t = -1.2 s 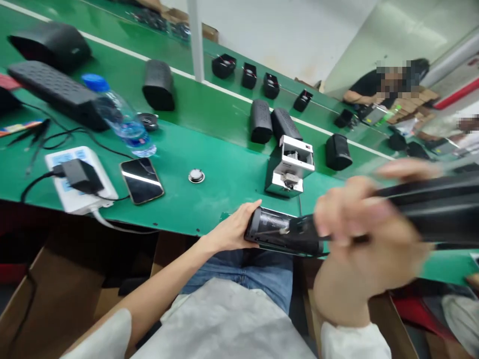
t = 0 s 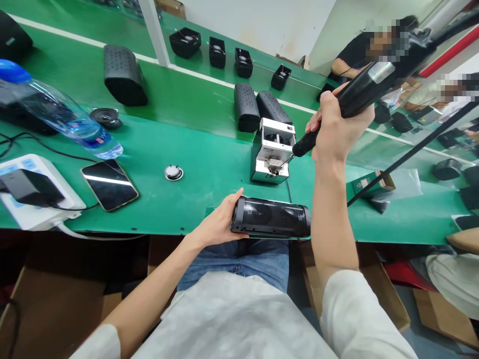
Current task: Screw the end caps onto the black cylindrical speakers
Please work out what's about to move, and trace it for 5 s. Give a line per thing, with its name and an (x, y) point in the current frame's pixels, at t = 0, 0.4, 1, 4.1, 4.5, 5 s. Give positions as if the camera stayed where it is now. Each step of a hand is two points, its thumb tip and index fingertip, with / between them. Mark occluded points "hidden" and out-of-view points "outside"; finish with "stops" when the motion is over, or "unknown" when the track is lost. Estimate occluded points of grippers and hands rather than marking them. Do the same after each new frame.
black electric screwdriver: (359, 92) (336, 94) (361, 99) (373, 114) (359, 107) (372, 162)
right hand: (325, 86)/(330, 99) (307, 85)/(319, 90) (333, 81)/(340, 101) (344, 99)/(356, 109) (326, 104)/(337, 108) unknown

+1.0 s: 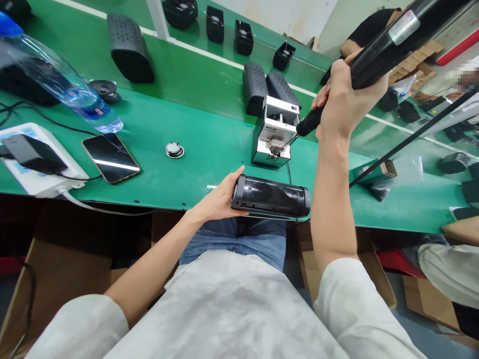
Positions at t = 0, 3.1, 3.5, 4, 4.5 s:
black electric screwdriver: (370, 62) (382, 75) (367, 73) (376, 128) (388, 202)
right hand: (342, 40)/(348, 67) (353, 59)/(364, 71) (333, 71)/(344, 75) unknown

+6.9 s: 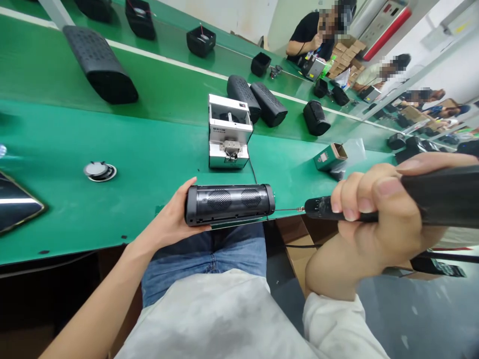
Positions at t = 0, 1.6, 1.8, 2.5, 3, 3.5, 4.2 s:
black electric screwdriver: (397, 199) (307, 194) (287, 197) (288, 196) (289, 196) (291, 199) (388, 230)
black cylindrical speaker: (230, 203) (126, 87) (189, 50) (221, 85) stops
black cylindrical speaker: (101, 65) (101, 65) (101, 65) (120, 71) (134, 77) (117, 109) (229, 199)
left hand: (208, 224)/(195, 178) (117, 133)/(44, 92) (181, 83)/(138, 52) (148, 55)/(124, 38) (153, 67)/(146, 81) (136, 137)/(113, 124) (207, 222)/(220, 194)
right hand: (372, 170)/(414, 168) (309, 184)/(302, 184) (289, 184)/(282, 184) unknown

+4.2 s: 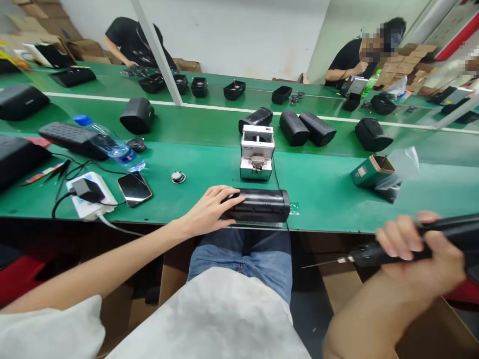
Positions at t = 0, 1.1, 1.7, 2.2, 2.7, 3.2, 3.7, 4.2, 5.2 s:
black electric screwdriver: (415, 242) (275, 91) (275, 96) (275, 92) (233, 120) (210, 123) (218, 124) (271, 82) (275, 95)
black cylindrical speaker: (256, 205) (252, 205) (251, 203) (251, 204) (249, 203) (246, 207) (244, 206) (255, 207) (255, 207)
left hand: (233, 219)/(244, 196) (238, 225)/(229, 182) (238, 225)/(230, 182) (238, 225)/(230, 182) (239, 226)/(229, 182) (240, 231)/(231, 186) (240, 230)/(232, 188) (237, 225)/(231, 187) (238, 224)/(232, 186)
right hand: (419, 227)/(421, 223) (255, 86)/(266, 95) (261, 89)/(265, 95) (260, 97)/(263, 96) (229, 93)/(229, 100) (198, 129)/(202, 126) (196, 134)/(205, 137) (249, 73)/(266, 86) (264, 89)/(268, 85)

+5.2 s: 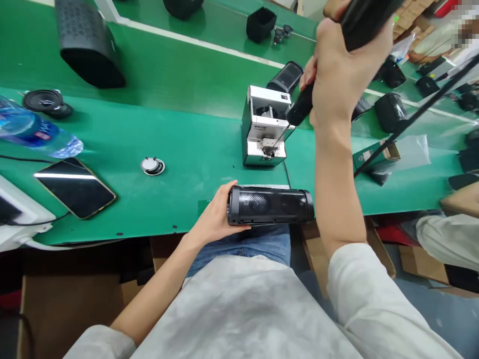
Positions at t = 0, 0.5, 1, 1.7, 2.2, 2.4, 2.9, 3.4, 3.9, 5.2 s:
black electric screwdriver: (344, 45) (363, 60) (366, 115) (336, 132) (331, 132) (350, 124) (383, 34) (418, 106) (380, 134) (390, 29)
right hand: (321, 26)/(346, 17) (322, 45)/(343, 44) (350, 86)/(381, 76) (283, 141)/(304, 136) (277, 144)/(296, 140) (292, 140)/(314, 121) (329, 7)/(342, 47) (388, 89)/(424, 68) (326, 135)/(353, 130) (333, 5)/(340, 45)

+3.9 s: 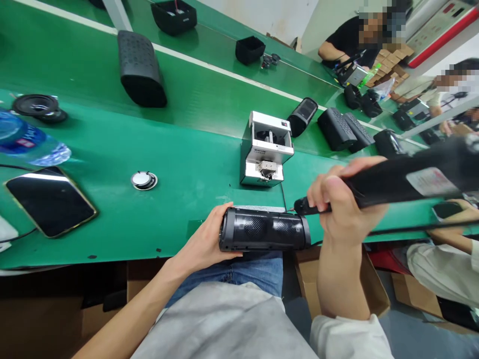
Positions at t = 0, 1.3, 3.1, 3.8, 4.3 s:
black electric screwdriver: (382, 182) (389, 91) hidden (372, 93) (441, 191)
right hand: (329, 175)/(355, 173) (339, 66)/(342, 94) unknown

